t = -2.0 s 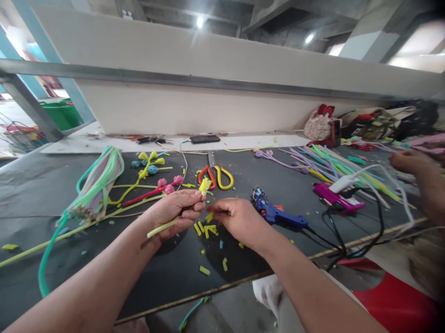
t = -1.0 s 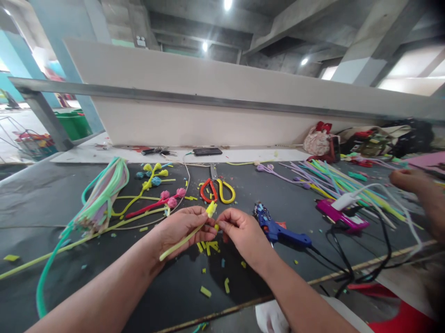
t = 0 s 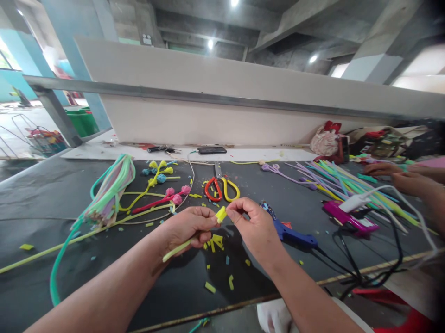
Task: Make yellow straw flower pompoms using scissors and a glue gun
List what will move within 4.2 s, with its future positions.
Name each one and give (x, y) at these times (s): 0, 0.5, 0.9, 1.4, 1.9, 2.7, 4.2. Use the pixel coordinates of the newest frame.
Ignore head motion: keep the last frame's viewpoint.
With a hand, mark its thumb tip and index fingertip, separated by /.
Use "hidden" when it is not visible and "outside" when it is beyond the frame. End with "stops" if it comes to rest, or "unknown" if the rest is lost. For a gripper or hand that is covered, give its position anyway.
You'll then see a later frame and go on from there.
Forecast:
yellow straw flower with stem: (220, 216) (219, 218) (220, 216) (220, 221) (213, 207) (221, 214) (222, 214)
left hand: (223, 220)/(217, 226) (225, 223)/(214, 227) (221, 211)/(217, 213) (220, 210)/(213, 212) (213, 204)/(206, 206) (223, 215)/(213, 216) (220, 221)/(220, 224)

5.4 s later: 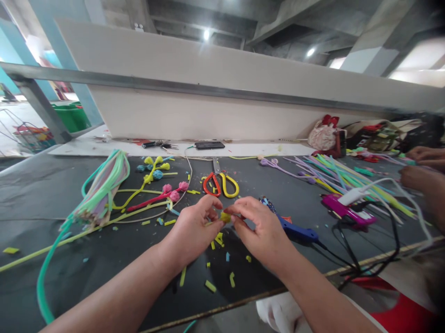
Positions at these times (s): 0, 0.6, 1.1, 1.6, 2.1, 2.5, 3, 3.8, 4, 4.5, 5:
yellow straw flower with stem: (225, 216) (228, 216) (230, 219) (232, 222) (230, 220) (234, 222) stops
left hand: (222, 223)/(222, 212) (226, 223)/(224, 221) (230, 226)/(227, 220) (233, 229)/(230, 224) (230, 216)/(222, 217) (232, 222)/(223, 217) (233, 227)/(223, 219) (231, 226)/(221, 221) (230, 223)/(221, 221) (231, 225)/(223, 225) (230, 221)/(222, 225)
right hand: (236, 218)/(224, 215) (247, 213)/(234, 214) (240, 216)/(239, 219) (240, 216)/(242, 222) (241, 230)/(232, 215) (235, 228)/(232, 225) (236, 231)/(231, 221) (237, 233)/(229, 224) (235, 236)/(229, 222) (243, 230)/(234, 229) (236, 231)/(233, 224)

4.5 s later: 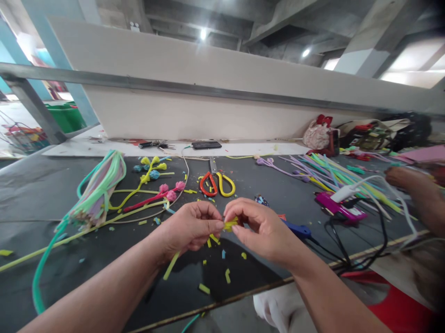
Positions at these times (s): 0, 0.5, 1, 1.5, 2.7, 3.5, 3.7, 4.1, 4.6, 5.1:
yellow straw flower with stem: (229, 225) (228, 222) (228, 219) (225, 214) (227, 218) (230, 219) (228, 220) (224, 219) (226, 217) (223, 208)
left hand: (226, 222)/(219, 223) (224, 219)/(217, 222) (211, 226)/(215, 226) (215, 222)/(223, 218) (221, 220)/(221, 234) (228, 225)/(229, 231) (226, 225)/(226, 232) (221, 224)/(225, 220) (219, 228)/(227, 230) (222, 214)/(216, 213)
right hand: (237, 227)/(229, 226) (231, 228)/(228, 221) (230, 224)/(227, 218) (227, 221)/(226, 208) (227, 218)/(228, 212) (232, 217)/(232, 213) (231, 219)/(230, 215) (228, 217)/(230, 213) (230, 217)/(230, 213) (250, 192)/(245, 187)

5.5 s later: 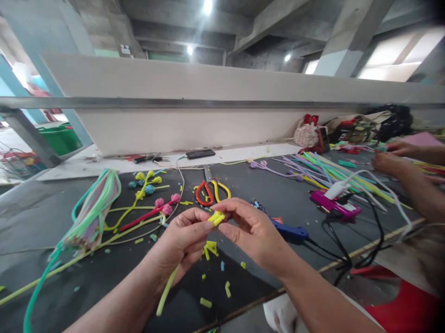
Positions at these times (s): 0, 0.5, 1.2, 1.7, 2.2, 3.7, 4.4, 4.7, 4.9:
yellow straw flower with stem: (216, 219) (216, 223) (219, 230) (223, 223) (217, 225) (214, 230) (216, 225) (216, 228) (218, 230)
left hand: (216, 221)/(206, 222) (212, 219)/(205, 225) (218, 225)/(213, 231) (206, 232)/(212, 213) (215, 231)/(220, 241) (214, 237)/(216, 237) (212, 232)/(215, 243) (215, 235)/(219, 245) (221, 232)/(222, 245)
right hand: (221, 226)/(214, 212) (221, 225)/(217, 219) (224, 231)/(224, 231) (224, 222)/(225, 220) (220, 224)/(218, 223) (218, 229)/(221, 226) (218, 228)/(220, 206) stops

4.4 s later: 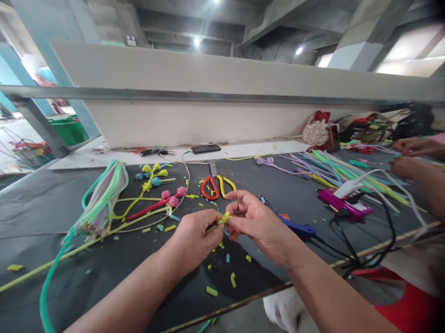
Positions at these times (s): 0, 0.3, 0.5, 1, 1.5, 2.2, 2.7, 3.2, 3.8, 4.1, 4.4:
yellow straw flower with stem: (225, 218) (225, 221) (226, 223) (225, 231) (225, 230) (223, 219) (224, 217) (225, 221) (225, 215) (223, 212) (222, 211)
left hand: (220, 224)/(223, 236) (223, 227)/(227, 238) (229, 225)/(229, 238) (231, 228)/(222, 242) (226, 223)/(218, 236) (224, 228)/(221, 233) (226, 223)/(218, 235) (224, 227)/(218, 240) (218, 217)/(219, 230) (217, 214)/(218, 227) (221, 217)/(213, 228)
right hand: (227, 221)/(228, 200) (227, 221)/(230, 202) (228, 224)/(229, 202) (228, 230)/(227, 207) (227, 222)/(225, 211) (233, 208)/(228, 210) (230, 220)/(228, 209) (228, 218)/(225, 211) (228, 220)/(223, 207) (229, 222)/(224, 209) (223, 230)/(220, 226)

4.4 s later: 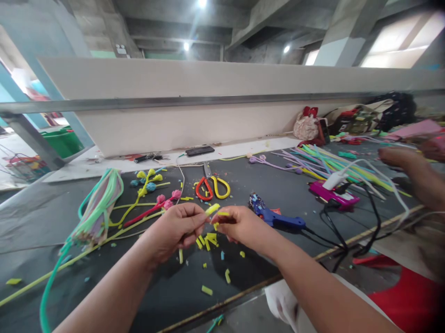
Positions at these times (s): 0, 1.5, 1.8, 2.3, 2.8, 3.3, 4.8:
yellow straw flower with stem: (211, 210) (214, 191) (215, 204) (216, 206) (211, 204) stops
left hand: (210, 215)/(204, 226) (211, 194)/(204, 204) (210, 206)/(209, 215) (216, 209)/(209, 219) (213, 208)/(206, 218) (208, 205)/(204, 212) (212, 208)/(206, 218)
right hand: (215, 228)/(213, 225) (225, 221)/(232, 223) (223, 206)/(219, 204) (221, 208)/(222, 212) (237, 204)/(234, 206) (293, 230)/(274, 207) unknown

